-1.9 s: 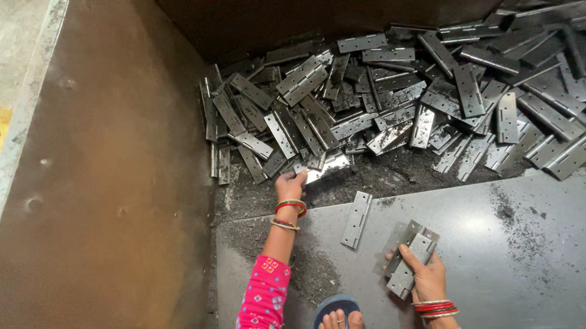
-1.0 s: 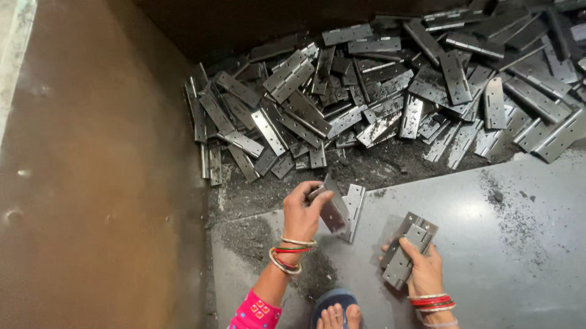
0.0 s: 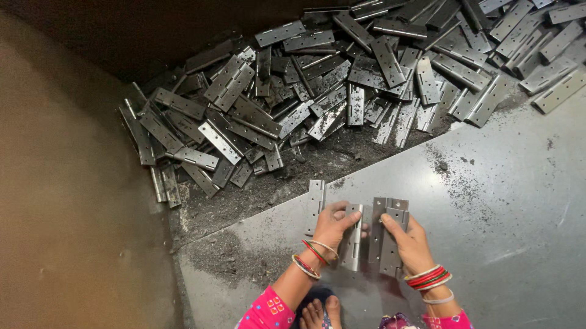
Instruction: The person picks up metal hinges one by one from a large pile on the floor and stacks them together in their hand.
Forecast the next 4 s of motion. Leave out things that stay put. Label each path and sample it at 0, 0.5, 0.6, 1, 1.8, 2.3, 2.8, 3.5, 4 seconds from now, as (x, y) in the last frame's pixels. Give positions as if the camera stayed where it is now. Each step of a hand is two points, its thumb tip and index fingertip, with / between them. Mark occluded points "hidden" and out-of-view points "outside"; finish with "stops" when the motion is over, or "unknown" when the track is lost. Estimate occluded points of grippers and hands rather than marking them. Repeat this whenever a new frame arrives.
stack of metal hinges: (389, 236) (382, 246) (380, 244) (412, 245) (377, 254) (387, 251) (376, 247) (373, 249) (371, 249)
steel hinge: (352, 237) (356, 251) (356, 247) (357, 232) hidden hidden hidden hidden hidden
steel hinge: (315, 205) (315, 205) (315, 205) (315, 205) (318, 191) (317, 195) (367, 229) hidden hidden
steel hinge: (256, 117) (256, 117) (256, 117) (256, 117) (256, 117) (256, 117) (256, 117) (251, 137) (255, 165)
left hand: (356, 212)/(352, 204) (369, 232)/(372, 227) (369, 230)/(371, 225) (362, 209)/(356, 209) (332, 213)/(319, 189) (310, 206)/(305, 199) (347, 220)/(342, 209) (242, 139)/(239, 138) (212, 147)/(220, 153)
right hand: (386, 219)/(382, 214) (377, 229)/(394, 206) (380, 229)/(394, 208) (414, 208)/(413, 210) (381, 234)/(372, 222) (387, 233)/(379, 226) (382, 229)/(367, 221) (362, 238)/(358, 226) (367, 232)/(360, 224)

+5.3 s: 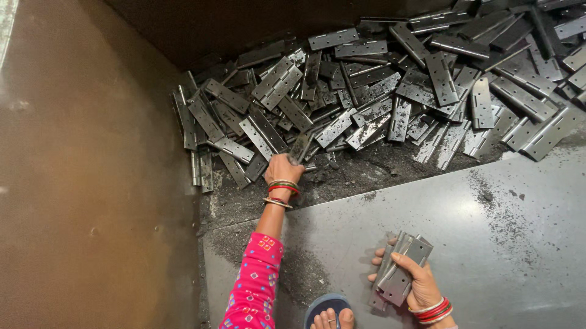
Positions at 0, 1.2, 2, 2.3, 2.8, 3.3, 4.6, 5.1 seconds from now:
stack of metal hinges: (401, 269) (404, 271) (465, 262) (444, 257) (468, 261) outside hidden hidden
steel hinge: (300, 148) (333, 198) (486, 245) hidden hidden hidden hidden hidden
steel hinge: hidden hidden hidden hidden hidden hidden (376, 126) (454, 204)
left hand: (303, 165)/(290, 158) (327, 201)/(321, 201) (443, 282)/(449, 231) (424, 266)/(443, 224) (458, 271)/(457, 239) (403, 227)/(394, 203) (369, 142)/(363, 139) (439, 217)/(438, 209)
right hand: (396, 254)/(391, 242) (400, 253)/(394, 242) (433, 269)/(447, 243) (421, 256)/(443, 233) (453, 253)/(441, 248) outside (569, 260)/outside (582, 263)/outside

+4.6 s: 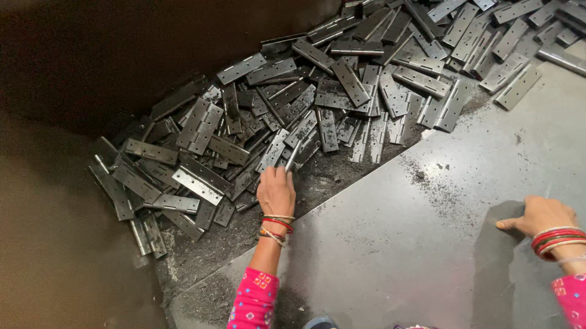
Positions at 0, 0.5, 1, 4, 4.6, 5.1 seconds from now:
steel hinge: (293, 157) (381, 212) (350, 204) (198, 305) (322, 250) (324, 204)
left hand: (292, 173)/(285, 172) (372, 228)/(369, 221) (348, 222)/(342, 224) (209, 322)/(203, 326) (297, 280)/(290, 266) (278, 263)/(267, 238)
right hand: (491, 224)/(526, 210) (501, 223)/(535, 212) (509, 220)/(540, 214) (425, 232)/(450, 221) (318, 248)/(319, 234) (324, 201)/(326, 178)

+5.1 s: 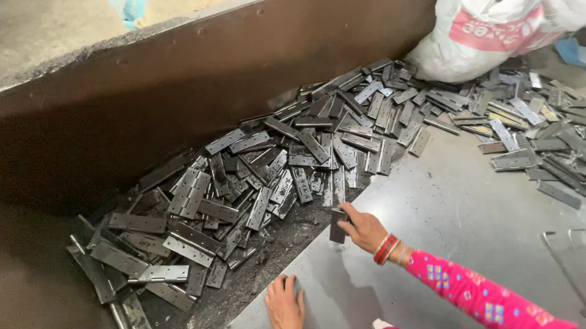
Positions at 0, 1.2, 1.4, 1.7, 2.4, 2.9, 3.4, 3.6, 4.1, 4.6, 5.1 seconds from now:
steel hinge: (339, 226) (381, 138) (389, 135) (407, 145) (410, 155) (412, 160) hidden hidden hidden hidden hidden
steel hinge: (313, 146) (313, 146) (313, 146) (313, 146) (317, 131) (332, 159) hidden hidden hidden hidden hidden
steel hinge: hidden hidden hidden hidden hidden hidden (332, 125) (347, 125) (361, 141) hidden hidden
left hand: (305, 287)/(293, 267) (382, 162)/(376, 162) (384, 150)/(379, 153) (372, 134)/(357, 130) (353, 110)/(346, 109) (362, 139)/(360, 139) (345, 131)/(346, 122) (350, 129)/(350, 125) (357, 135)/(354, 135) (333, 163)/(316, 157) (326, 164)/(313, 158)
right hand: (338, 224)/(337, 208) (392, 129)/(374, 111) (400, 126)/(385, 108) (409, 147)/(404, 139) (413, 149)/(407, 150) (412, 144)/(403, 151) (403, 157)/(399, 163) (408, 157)/(404, 163) (410, 156)/(406, 159) (404, 171)/(397, 173) (401, 173)/(395, 175)

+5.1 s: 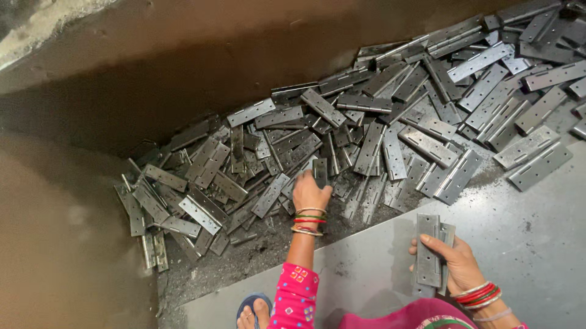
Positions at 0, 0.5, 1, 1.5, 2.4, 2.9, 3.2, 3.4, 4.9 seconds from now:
stack of metal hinges: (433, 253) (430, 262) (434, 263) (429, 255) (450, 258) (499, 248) (503, 255) (502, 257) (545, 289)
steel hinge: (320, 173) (316, 178) (296, 187) (363, 212) hidden hidden hidden hidden hidden
small bunch of steel hinges: hidden hidden hidden (300, 179) (322, 166) (401, 228) (410, 234) (423, 235) hidden
left hand: (326, 186)/(312, 174) (320, 178)/(308, 173) (297, 187)/(294, 181) (355, 197)/(355, 191) (328, 176)/(316, 171) (403, 232)/(402, 219) (412, 238)/(411, 224) (421, 240)/(421, 227) (495, 253)/(493, 237)
right hand: (427, 238)/(422, 232) (425, 246)/(420, 240) (428, 246)/(424, 239) (434, 235)/(422, 230) (439, 246)/(434, 237) (491, 232)/(486, 224) (496, 239)/(492, 231) (497, 242)/(491, 234) (583, 276)/(556, 265)

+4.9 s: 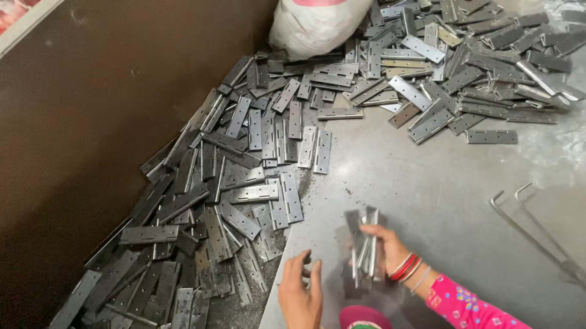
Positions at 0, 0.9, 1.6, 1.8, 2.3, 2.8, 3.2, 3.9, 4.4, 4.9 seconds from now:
small bunch of steel hinges: (217, 235) (211, 228) (209, 233) (226, 214) (255, 229) (315, 257) hidden hidden hidden hidden
stack of metal hinges: hidden (284, 228) (210, 208) (205, 203) (245, 228) (311, 256) (318, 252) (342, 255) (332, 234) (350, 232)
left hand: (315, 265)/(306, 253) (213, 247)/(188, 254) (201, 244)/(198, 254) (224, 226)/(198, 235) (243, 239)/(232, 230) (285, 276)/(278, 247) (284, 274)/(289, 244) (315, 280)/(306, 238) (339, 249)/(317, 245) (292, 191)/(276, 187)
right hand: (368, 223)/(357, 226) (271, 231)/(272, 221) (210, 216)/(212, 203) (203, 214)/(199, 189) (230, 229)/(231, 222) (309, 258)/(290, 240) (321, 251)/(312, 237) (342, 261)/(326, 240) (329, 233)/(320, 233) (342, 223)/(334, 218)

